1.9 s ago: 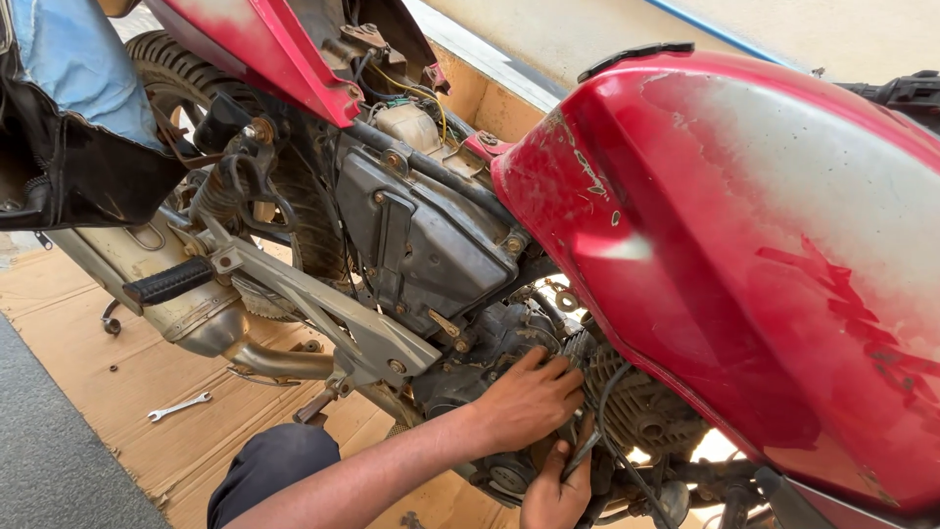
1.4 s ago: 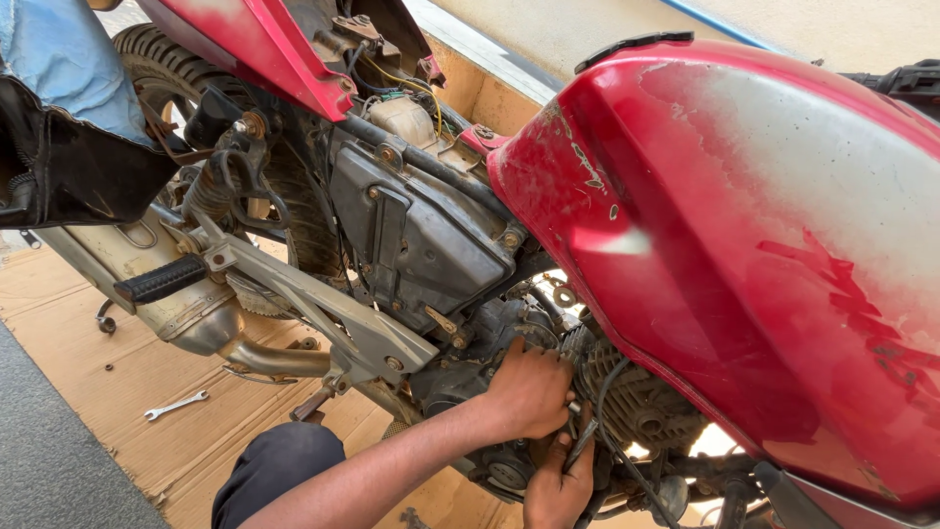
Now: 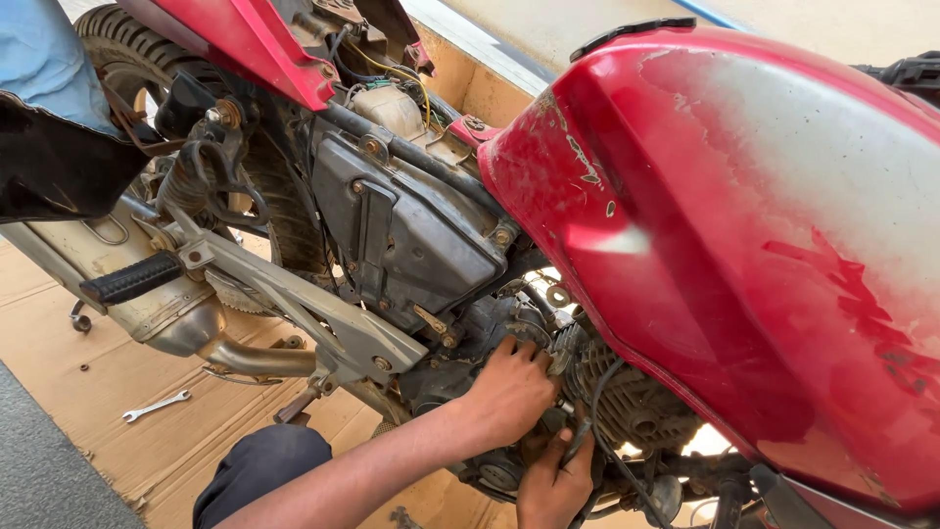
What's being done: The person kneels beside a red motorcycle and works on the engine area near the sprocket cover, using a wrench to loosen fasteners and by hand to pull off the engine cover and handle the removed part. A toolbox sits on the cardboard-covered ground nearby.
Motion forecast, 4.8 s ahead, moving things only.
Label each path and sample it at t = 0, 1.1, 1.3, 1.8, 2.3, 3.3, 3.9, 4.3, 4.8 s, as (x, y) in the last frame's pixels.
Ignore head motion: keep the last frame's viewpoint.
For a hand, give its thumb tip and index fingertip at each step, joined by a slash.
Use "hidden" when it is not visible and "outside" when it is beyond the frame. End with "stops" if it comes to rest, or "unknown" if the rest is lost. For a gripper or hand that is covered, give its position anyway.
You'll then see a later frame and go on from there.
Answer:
short steel tubular wrench: (577, 441) (525, 471) (556, 461) (580, 456) stops
left hand: (540, 400)/(541, 385) (534, 412)/(529, 399) (532, 410)/(530, 397) (526, 408)/(531, 391) (521, 416)/(545, 400) (517, 431)/(551, 405) (512, 425)/(551, 405) (514, 420)/(486, 365) (489, 422)/(478, 388)
right hand: (565, 426)/(581, 406) (531, 456)/(534, 444) (555, 442)/(579, 432) (575, 427)/(585, 424) (575, 419)/(580, 415) (582, 426)/(592, 420) (583, 427)/(596, 423) (582, 426)/(596, 437) (574, 425)/(598, 440)

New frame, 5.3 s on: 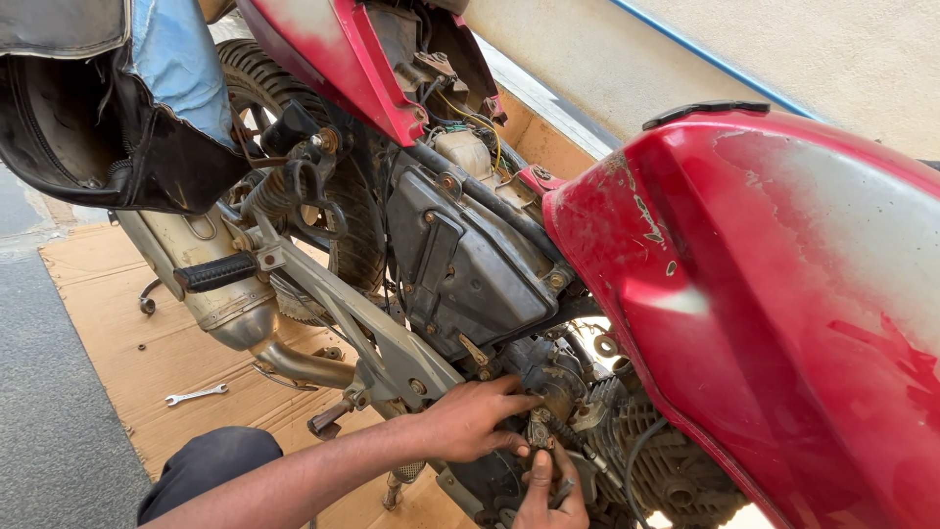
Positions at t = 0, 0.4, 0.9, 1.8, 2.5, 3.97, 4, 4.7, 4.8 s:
short steel tubular wrench: (561, 492) (578, 489) (579, 479) (603, 489) (548, 483) (491, 511) (489, 517) outside outside
left hand: (524, 457)/(539, 397) (520, 454)/(539, 410) (524, 448)/(542, 404) (530, 487)/(506, 434) outside/(489, 528) (494, 497)/(473, 461) (488, 497)/(471, 463) (483, 463)/(495, 453) (491, 459)/(502, 447)
right hand: (544, 452)/(556, 447) (553, 456)/(550, 448) (556, 446)/(550, 438) (617, 456)/(586, 469) (565, 456)/(538, 462) (482, 517)/(492, 505) (480, 521)/(489, 514) outside outside

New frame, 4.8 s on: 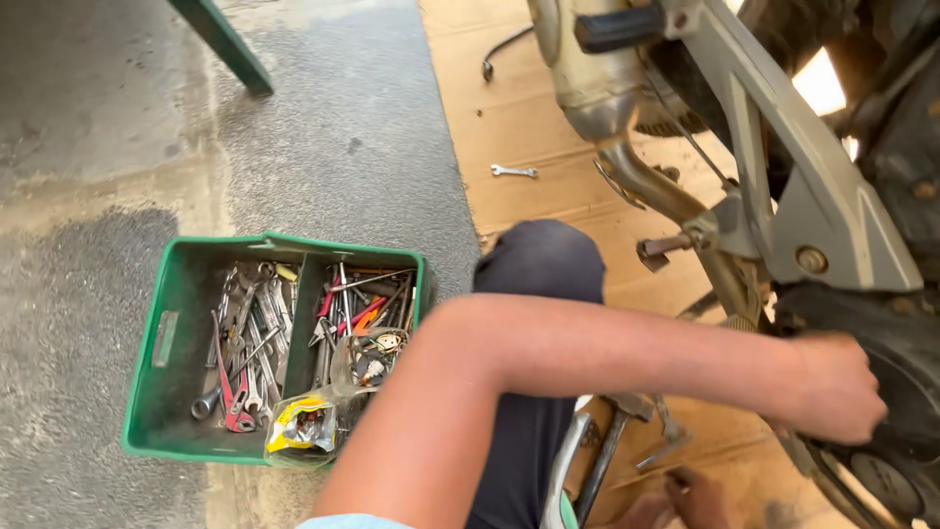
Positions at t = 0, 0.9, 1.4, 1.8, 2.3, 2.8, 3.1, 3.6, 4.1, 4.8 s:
short steel tubular wrench: (697, 459) (674, 477) (660, 488) stops
left hand: (793, 417)/(819, 412) (796, 428)/(788, 413) (760, 410)/(755, 408) (835, 437)/(800, 409) outside outside outside outside outside outside
right hand: (668, 472)/(671, 463) (547, 425)/(549, 390) (551, 462)/(541, 431) outside/(763, 515) outside outside outside outside outside outside

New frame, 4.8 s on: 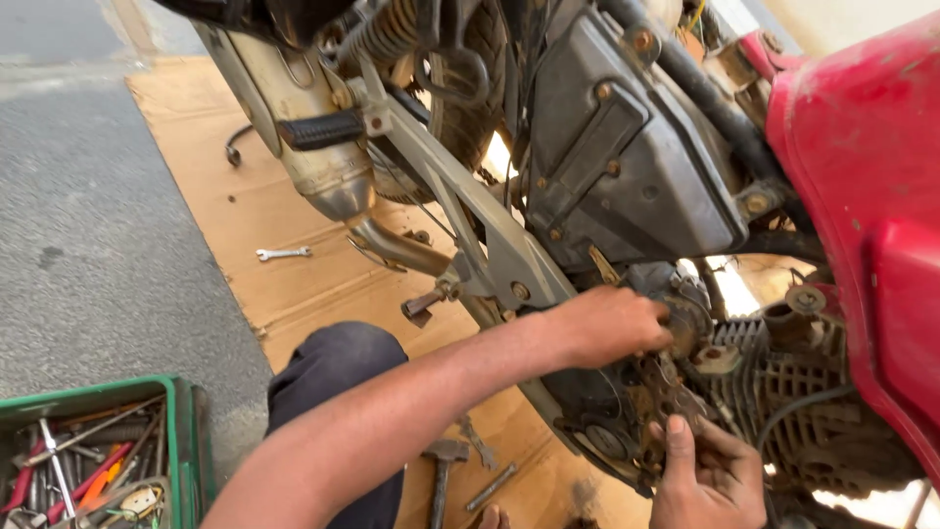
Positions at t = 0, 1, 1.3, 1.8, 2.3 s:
rusty perforated flat metal plate: (676, 397) (673, 398) (674, 402) (653, 413) (658, 414)
left hand: (642, 347)/(647, 345) (635, 348)/(661, 341) (632, 354)/(657, 345) (668, 359)/(697, 351) (664, 364)/(684, 355)
right hand: (683, 422)/(700, 429) (673, 422)/(687, 425) (673, 426)/(680, 408) (643, 431)/(646, 423) (644, 421)/(650, 418)

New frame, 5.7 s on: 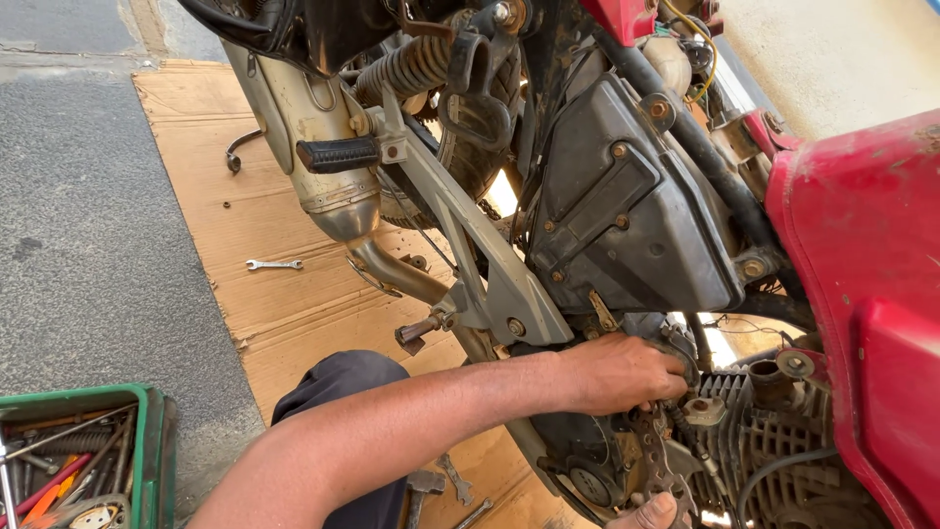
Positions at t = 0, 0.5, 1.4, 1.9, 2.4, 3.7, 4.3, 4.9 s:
rusty perforated flat metal plate: hidden hidden (670, 402) (674, 409) (631, 422) (586, 451) (584, 473) (601, 448)
left hand: (655, 402)/(665, 390) (650, 395)/(651, 386) (614, 401)/(615, 384) (611, 417)/(617, 392) (575, 420)/(582, 401) (625, 429)/(597, 407) (613, 435)/(605, 419) (622, 436)/(610, 407)

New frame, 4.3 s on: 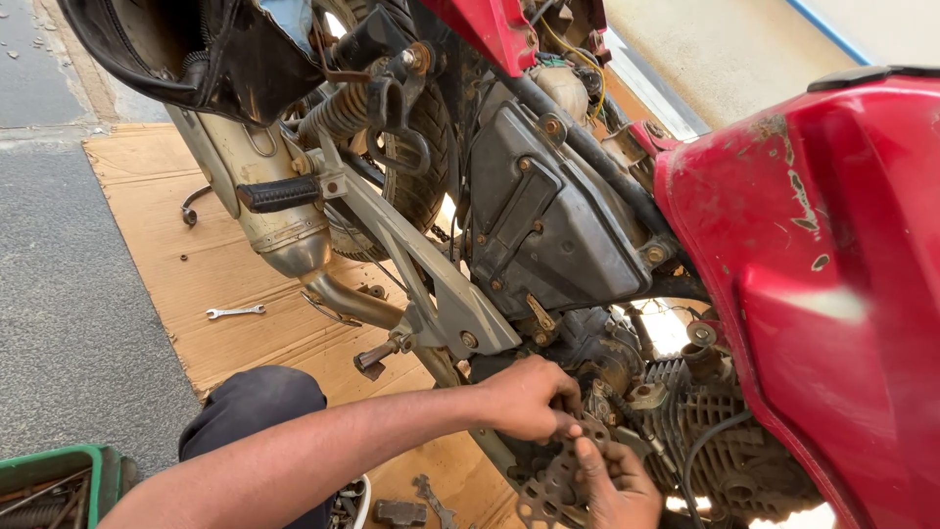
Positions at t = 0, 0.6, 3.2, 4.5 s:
rusty perforated flat metal plate: (558, 478) (582, 455) (609, 443) (623, 415)
left hand: (575, 434)/(568, 420) (581, 433)/(570, 408) (588, 413)/(575, 395) (573, 417)/(568, 406)
right hand: (585, 439)/(589, 445) (585, 465)/(594, 461) (629, 463)/(647, 461) (637, 392)/(653, 394)

